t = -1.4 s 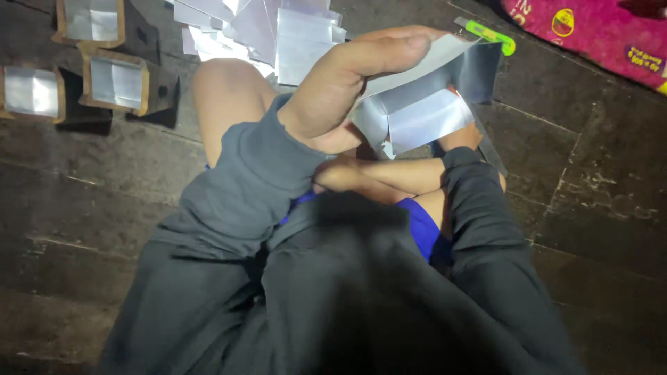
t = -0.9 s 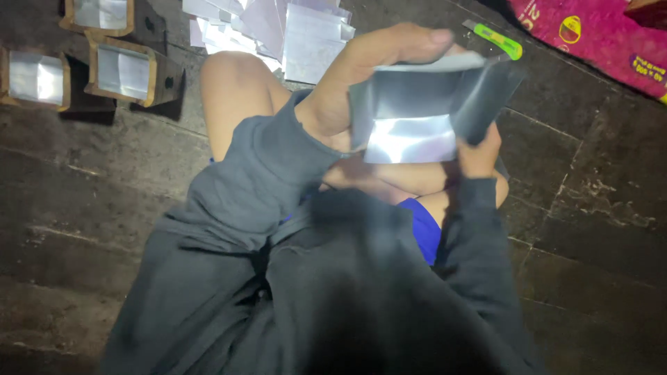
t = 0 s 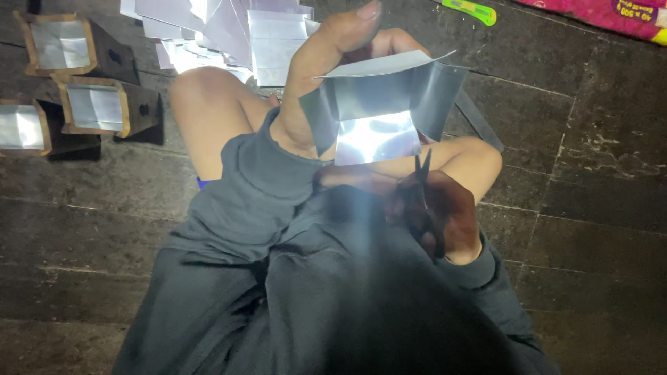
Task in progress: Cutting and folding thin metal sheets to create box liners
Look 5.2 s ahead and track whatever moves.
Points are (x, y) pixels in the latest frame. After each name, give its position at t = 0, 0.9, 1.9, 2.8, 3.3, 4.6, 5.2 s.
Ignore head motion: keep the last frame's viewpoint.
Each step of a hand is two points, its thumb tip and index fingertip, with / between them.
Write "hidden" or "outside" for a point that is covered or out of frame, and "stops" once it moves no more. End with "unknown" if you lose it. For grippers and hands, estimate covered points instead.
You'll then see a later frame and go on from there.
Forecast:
folded metal sheet liner: (379, 106) (385, 112) (387, 118) (391, 119) (392, 121) (394, 105) (382, 119)
black scissors: (423, 198) (425, 192) (423, 196) (426, 200) (426, 208) (430, 225) (436, 232)
left hand: (360, 16)/(425, 73) (375, 24)/(431, 89) (379, 31)/(433, 91) (392, 25)/(441, 90) (391, 11)/(447, 92) outside/(444, 60) outside/(442, 77)
right hand: (425, 241)/(405, 184) (428, 229)/(408, 182) (427, 219)/(416, 186) (457, 233)/(421, 181) (431, 221)/(409, 194) (428, 272)/(415, 210) (440, 274)/(422, 215)

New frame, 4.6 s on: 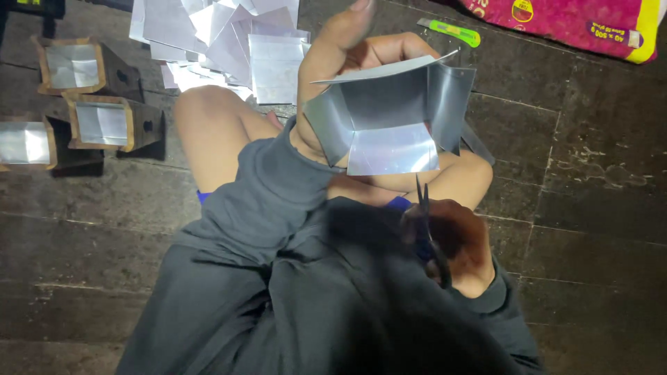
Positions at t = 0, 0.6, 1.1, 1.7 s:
folded metal sheet liner: (388, 112) (377, 124) (376, 130) (374, 129)
black scissors: (426, 227) (432, 233) (433, 228) (447, 204)
left hand: (353, 12)/(430, 72) (345, 15)/(428, 87) (346, 23)/(428, 101) (338, 19)/(420, 103)
right hand: (426, 271)/(412, 214) (437, 272)/(418, 218) (438, 265)/(417, 218) (448, 241)/(427, 198)

